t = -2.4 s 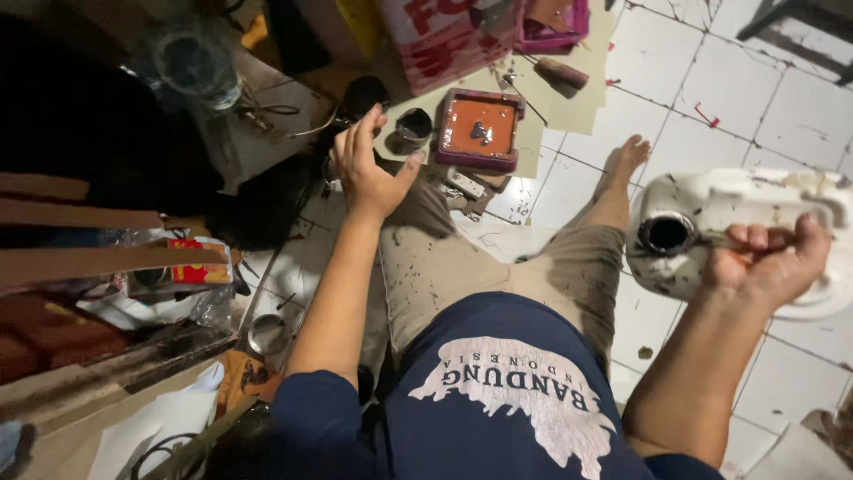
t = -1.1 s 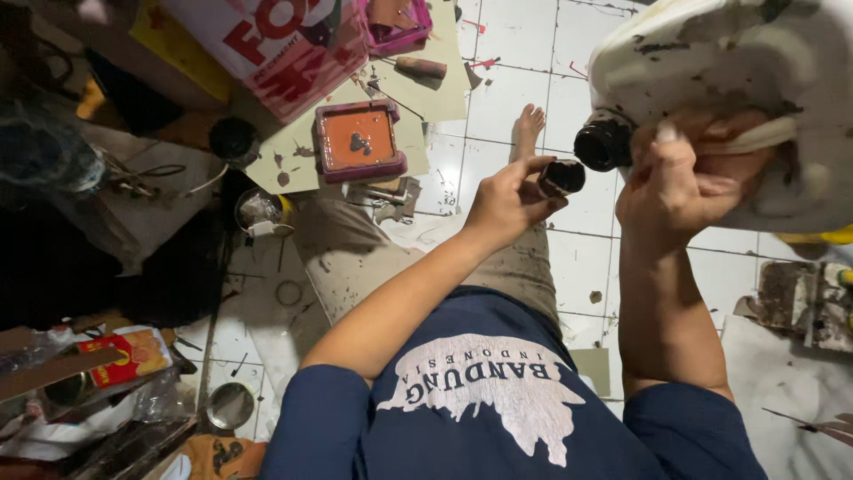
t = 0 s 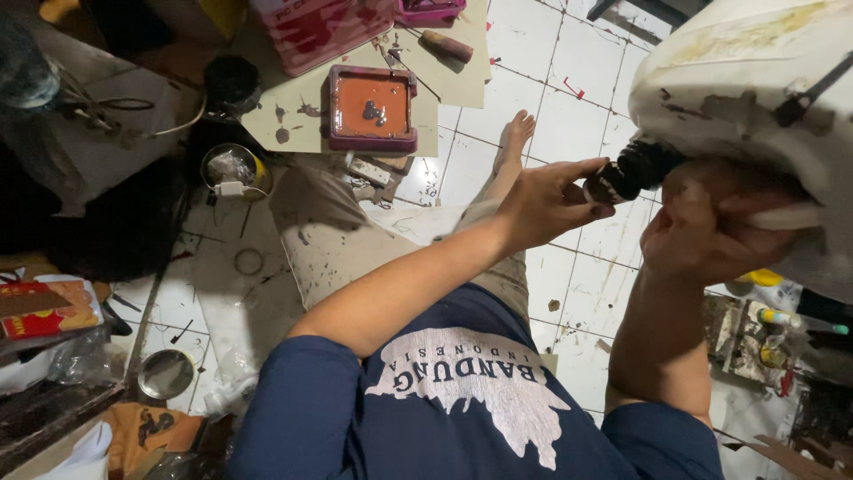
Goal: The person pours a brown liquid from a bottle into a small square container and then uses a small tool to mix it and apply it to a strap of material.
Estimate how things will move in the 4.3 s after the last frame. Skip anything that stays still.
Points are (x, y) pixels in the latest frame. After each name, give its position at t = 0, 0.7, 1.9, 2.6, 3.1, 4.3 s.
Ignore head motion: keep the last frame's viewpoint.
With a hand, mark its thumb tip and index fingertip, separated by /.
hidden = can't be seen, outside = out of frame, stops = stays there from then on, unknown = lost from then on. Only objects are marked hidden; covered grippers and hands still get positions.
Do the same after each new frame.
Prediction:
white plastic jerrycan: (760, 117) (753, 106) (748, 113) (743, 108) (738, 104) (744, 117)
small dark cup: (608, 185) (612, 183) (624, 173) (623, 165) (624, 165) (631, 166)
left hand: (609, 219)/(610, 172) (616, 216)/(619, 169) (622, 211)/(624, 164) (624, 204)/(622, 151) (625, 203)/(622, 147) (632, 204)/(632, 149)
right hand: (699, 192)/(760, 208) (702, 202)/(784, 212) (780, 233)/(783, 174) (682, 211)/(799, 231) (696, 203)/(813, 239) (715, 198)/(765, 209)

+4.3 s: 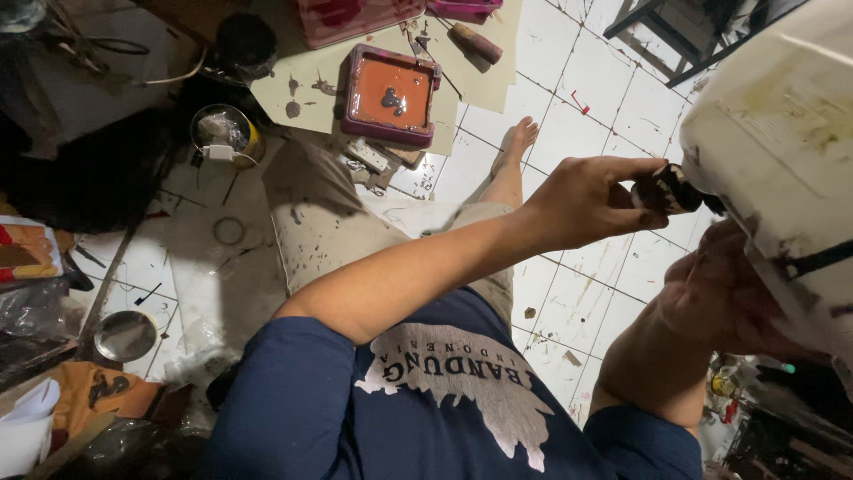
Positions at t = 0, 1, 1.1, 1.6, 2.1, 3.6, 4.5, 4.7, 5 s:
white plastic jerrycan: (784, 160) (784, 163) (786, 163) (795, 164) (807, 167) (809, 164) (799, 149) (796, 146) (792, 127)
small dark cup: (666, 192) (676, 194) (678, 195) (677, 193) (681, 192) (677, 192) (666, 191) (663, 191) (649, 191)
left hand: (662, 230)/(669, 175) (670, 235)/(676, 175) (672, 235)/(678, 173) (669, 237)/(679, 176) (673, 234)/(681, 175) (664, 236)/(677, 172) (656, 234)/(666, 174) (654, 233)/(663, 172) (638, 232)/(647, 177)
right hand: (740, 236)/(787, 254) (721, 213)/(799, 218) (762, 245)/(839, 338) (764, 262)/(817, 303) (767, 274)/(851, 321) (767, 280)/(822, 305) (741, 262)/(770, 305) (737, 257)/(749, 318) (737, 251)/(834, 269)

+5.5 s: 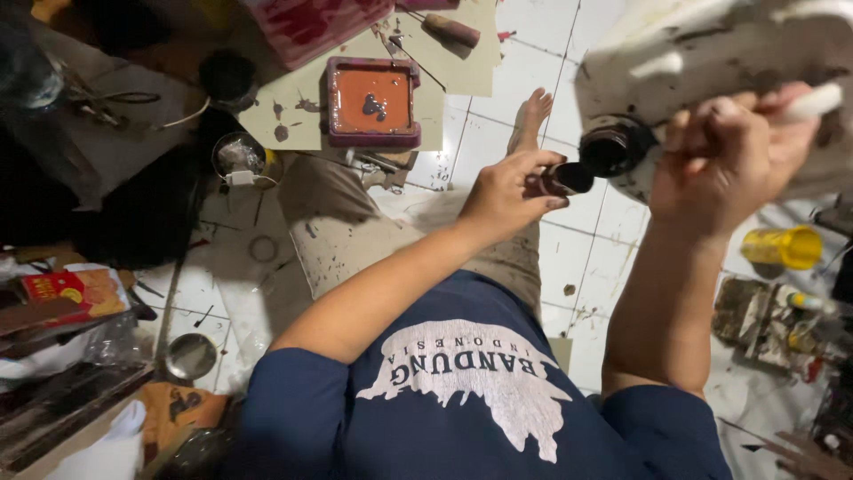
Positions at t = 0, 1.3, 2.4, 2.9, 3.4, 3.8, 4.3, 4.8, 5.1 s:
white plastic jerrycan: (720, 96) (536, 96) (475, 142) (476, 150) (471, 154) (482, 136) stops
small dark cup: (566, 180) (447, 216) (290, 217) (280, 209) (315, 227) (342, 251) (325, 264) (305, 278) (289, 300)
left hand: (562, 212)/(564, 170) (461, 234)/(443, 204) (323, 227)/(273, 214) (317, 218)/(266, 207) (339, 238)/(304, 221) (358, 264)/(324, 244) (344, 282)/(309, 262) (324, 295)/(286, 275) (308, 311)/(280, 284)
right hand: (716, 118)/(768, 116) (541, 71)/(538, 81) (533, 88)/(541, 72) (509, 104)/(523, 87) (485, 149)/(497, 155) (478, 206)/(478, 194) (467, 220)/(499, 214) (460, 250)/(511, 248) (385, 227)/(422, 223)

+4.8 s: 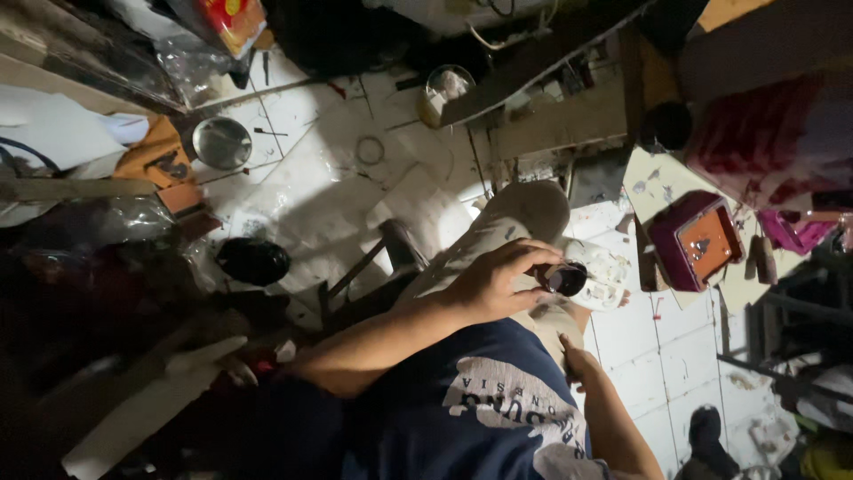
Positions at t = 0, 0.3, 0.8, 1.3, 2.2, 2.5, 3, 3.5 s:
small dark cup: (564, 280) (543, 280) (567, 254) (594, 260) (688, 212) (699, 212) (705, 216) (730, 224)
wooden-handled awl: (762, 259) (762, 259) (762, 259) (762, 259) (762, 259) (762, 259) (757, 245) (782, 288)
left hand: (551, 301)/(563, 266) (547, 302)/(558, 267) (564, 278)/(574, 237) (600, 287)/(602, 244) (673, 239)/(686, 193) (680, 238)/(700, 194) (680, 236)/(712, 200) (704, 235)/(742, 209)
right hand: (545, 340)/(560, 373) (505, 261)/(531, 290) (471, 199)/(504, 206) (522, 192)/(546, 191) (649, 353)/(651, 358) (780, 306)/(800, 306) (742, 260)/(760, 255) (768, 308)/(792, 292)

